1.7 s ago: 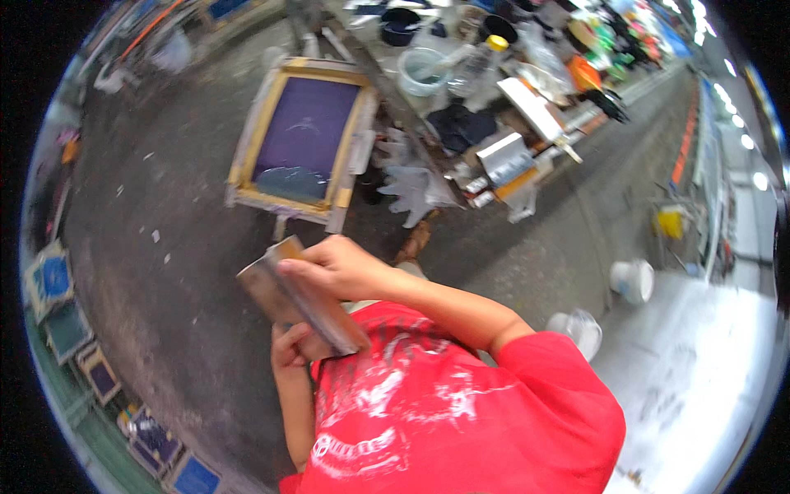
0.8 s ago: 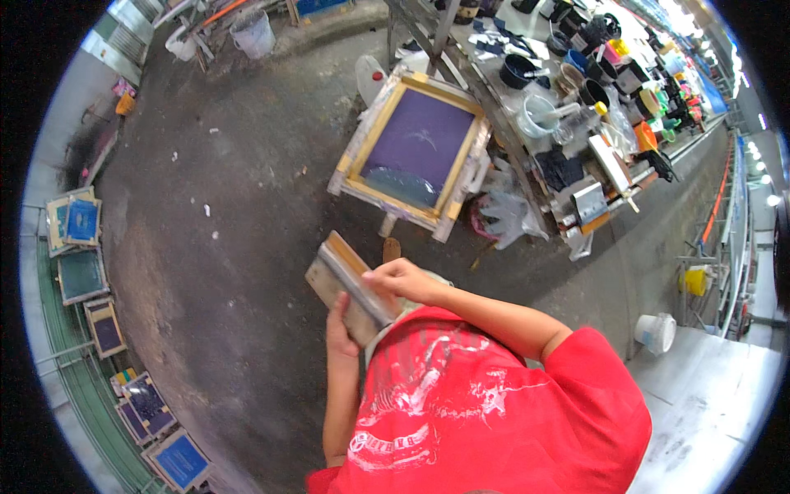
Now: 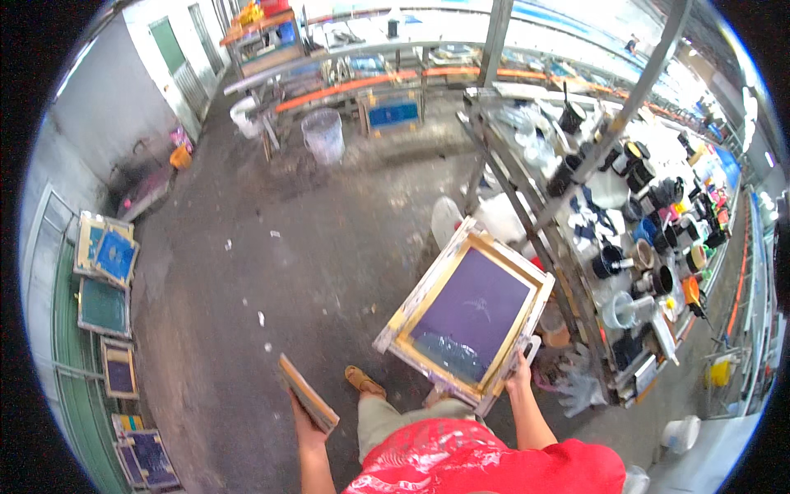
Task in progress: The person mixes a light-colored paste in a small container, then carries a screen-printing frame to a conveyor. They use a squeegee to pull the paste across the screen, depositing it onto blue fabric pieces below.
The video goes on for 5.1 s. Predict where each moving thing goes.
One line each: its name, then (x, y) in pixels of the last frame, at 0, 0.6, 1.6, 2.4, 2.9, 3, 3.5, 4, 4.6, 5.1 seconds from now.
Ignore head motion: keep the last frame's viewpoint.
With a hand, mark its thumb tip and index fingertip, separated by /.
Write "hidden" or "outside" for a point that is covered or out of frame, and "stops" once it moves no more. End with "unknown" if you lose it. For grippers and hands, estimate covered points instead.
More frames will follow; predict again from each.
screen-printing frame with purple mesh: (470, 312) (308, 224) (359, 100) (481, 46) (524, 49) (531, 50) (563, 58) (586, 66) (605, 69) (623, 81)
wooden squeegee: (309, 394) (245, 274) (310, 140) (448, 56) (494, 59) (504, 60) (540, 69) (560, 69) (584, 71) (605, 79)
left hand: (284, 393)/(306, 391) (226, 264)/(246, 263) (307, 121)/(312, 138) (447, 43)/(449, 57) (494, 49)/(497, 60) (504, 51)/(507, 61) (540, 61)/(539, 71) (559, 62)/(558, 70) (583, 65)/(582, 73) (605, 73)/(602, 80)
right hand: (519, 345)/(512, 343) (380, 246)/(384, 246) (397, 107)/(398, 114) (486, 74)/(497, 85) (533, 78)/(532, 82) (542, 78)/(538, 80) (575, 85)/(569, 85) (600, 94)/(597, 94) (617, 96)/(618, 98) (630, 105)/(631, 107)

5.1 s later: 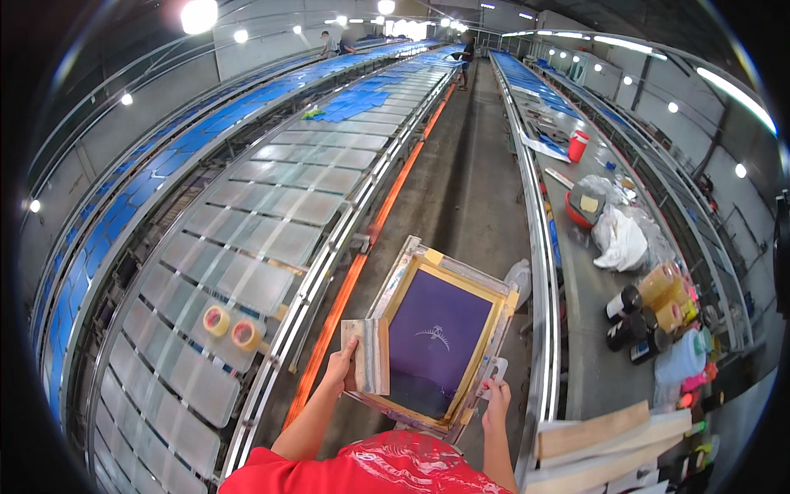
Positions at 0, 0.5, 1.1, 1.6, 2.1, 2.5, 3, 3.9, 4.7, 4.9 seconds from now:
screen-printing frame with purple mesh: (433, 342) (433, 259) (452, 186) (461, 153) (457, 128) (464, 119) (467, 107) (468, 96) (470, 90) (472, 85)
wooden squeegee: (365, 357) (385, 287) (408, 193) (428, 158) (431, 135) (438, 120) (446, 110) (452, 95) (457, 90) (458, 86)
left hand: (353, 343)/(359, 358) (373, 270)/(382, 287) (401, 178)/(404, 196) (423, 145)/(422, 160) (426, 126)/(427, 139) (435, 112)/(436, 123) (443, 102)/(443, 112) (450, 89)/(448, 97) (455, 85)/(454, 92) (456, 81)/(456, 88)
right hand: (490, 383)/(491, 379) (491, 272)/(494, 265) (490, 206)/(491, 206) (493, 168)/(493, 169) (485, 136)/(485, 137) (487, 128)/(488, 129) (488, 112)/(488, 114) (485, 103)/(485, 104) (486, 94)/(486, 95) (487, 89)/(488, 90)

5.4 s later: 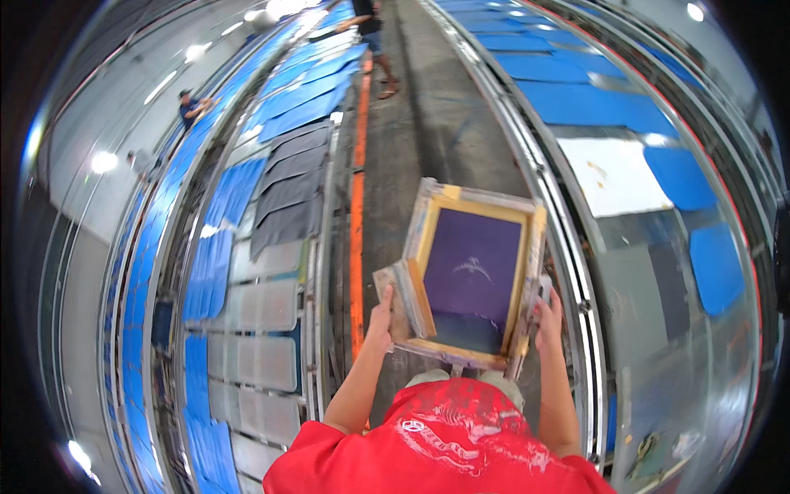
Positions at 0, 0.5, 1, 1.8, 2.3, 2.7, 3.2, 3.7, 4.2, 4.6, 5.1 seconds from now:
screen-printing frame with purple mesh: (470, 278) (516, 201) (642, 266) (636, 288) (629, 291) (630, 291) (628, 291) (626, 292) (632, 290) stops
wooden squeegee: (404, 300) (441, 200) (596, 229) (612, 237) (615, 311) (612, 283) (607, 285) (610, 296) (654, 284) (623, 294) (634, 291)
left hand: (386, 287)/(397, 300) (439, 174)/(434, 186) (598, 204)/(589, 222) (612, 241)/(611, 234) (606, 306)/(617, 312) (602, 273)/(613, 277) (593, 274)/(609, 278) (596, 286)/(615, 293) (646, 271)/(654, 277) (614, 284)/(628, 290) (628, 280)/(638, 284)
right hand: (537, 300)/(546, 287) (587, 228)/(592, 231) (672, 317)/(671, 320) (656, 342)/(657, 345) (654, 338)/(655, 340) (657, 341)/(657, 339) (655, 340)/(655, 339) (651, 344)/(651, 344) (654, 304)/(660, 293) (624, 320)/(634, 306) (633, 317)/(644, 305)

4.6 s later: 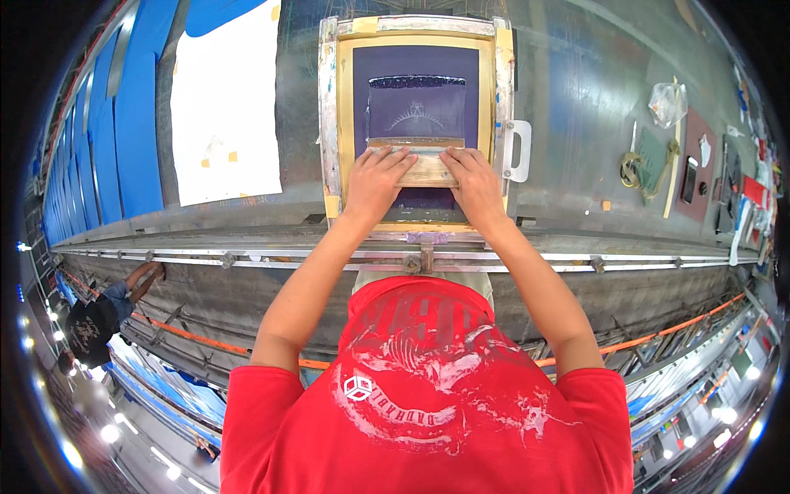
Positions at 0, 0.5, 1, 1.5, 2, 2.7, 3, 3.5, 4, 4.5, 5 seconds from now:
screen-printing frame with purple mesh: (415, 126) (415, 126) (415, 126) (410, 125) (210, 153) (172, 171) (166, 169) (164, 169) (176, 162) (185, 164) (182, 165)
wooden squeegee: (417, 164) (420, 129) (422, 90) (408, 181) (200, 199) (166, 212) (158, 203) (161, 201) (166, 199) (182, 210) (181, 175)
left hand: (396, 172)/(414, 151) (398, 135)/(411, 117) (393, 104)/(407, 87) (377, 195)/(395, 173) (198, 224)/(185, 209) (168, 230)/(156, 219) (159, 223)/(148, 211) (168, 220)/(154, 207) (168, 220)/(156, 206) (181, 225)/(175, 210) (176, 185)/(176, 172)
right hand: (457, 175)/(445, 152) (459, 145)/(449, 119) (519, 120)/(531, 109) (522, 104)/(517, 101) (261, 106)/(265, 103) (201, 133)/(203, 127) (187, 132)/(190, 128) (196, 122)/(197, 116) (212, 133)/(216, 128) (221, 138)/(225, 134) (199, 150)/(203, 133)

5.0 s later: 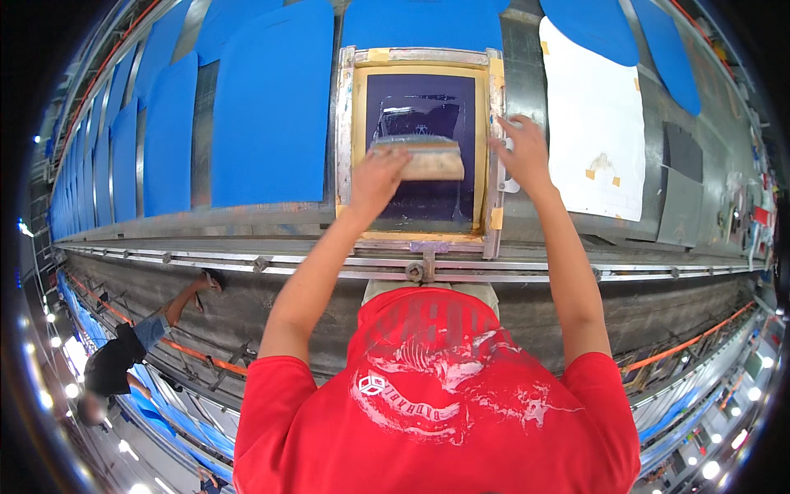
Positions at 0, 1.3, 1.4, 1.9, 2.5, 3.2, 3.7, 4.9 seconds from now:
screen-printing frame with purple mesh: (420, 148) (420, 148) (420, 148) (415, 141) (291, 147) (283, 153) (283, 153) (270, 150)
wooden squeegee: (418, 161) (421, 185) (422, 184) (421, 187) (290, 188) (284, 147) (287, 180) (276, 184)
left hand: (395, 171)/(410, 153) (402, 191)/(416, 174) (401, 196)/(414, 175) (395, 208)/(409, 179) (272, 213)/(276, 188) (267, 157)/(275, 143) (272, 188)/(281, 172) (262, 205)/(263, 181)
right hand: (493, 139)/(500, 123) (451, 203)/(450, 179) (467, 183)/(476, 161) (517, 128)/(513, 124) (362, 127)/(363, 125) (317, 134)/(323, 113) (313, 188)/(305, 168) (337, 116)/(344, 112)

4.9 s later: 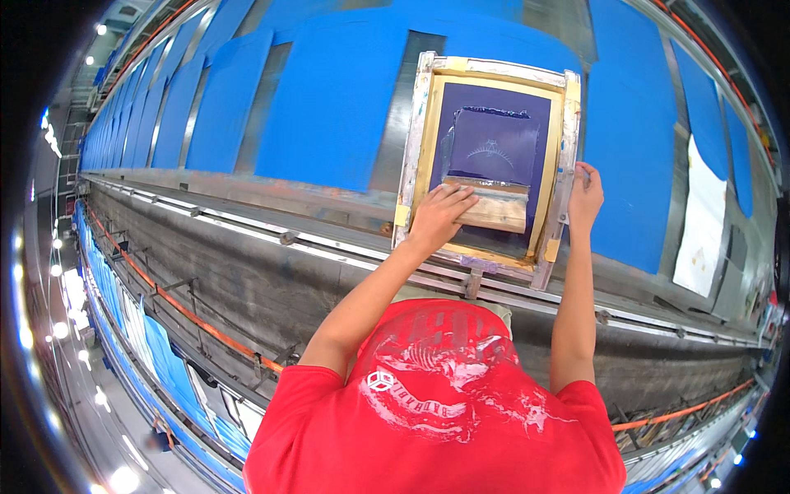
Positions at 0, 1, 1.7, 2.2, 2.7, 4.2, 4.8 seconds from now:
screen-printing frame with purple mesh: (488, 165) (331, 145) (330, 143) (330, 143) (327, 141) (227, 140) (227, 140)
wooden squeegee: (485, 204) (323, 178) (323, 169) (329, 165) (323, 170) (232, 131) (232, 128)
left hand: (454, 219)/(473, 196) (303, 185)/(316, 170) (305, 169)/(319, 158) (313, 164)/(326, 157) (307, 180)/(317, 162) (224, 134)/(231, 126) (223, 132)/(230, 124)
right hand: (574, 166)/(573, 164) (392, 139)/(404, 133) (348, 179)/(341, 158) (357, 179)/(352, 160) (404, 126)/(411, 124) (242, 141)/(240, 124) (245, 136)/(242, 123)

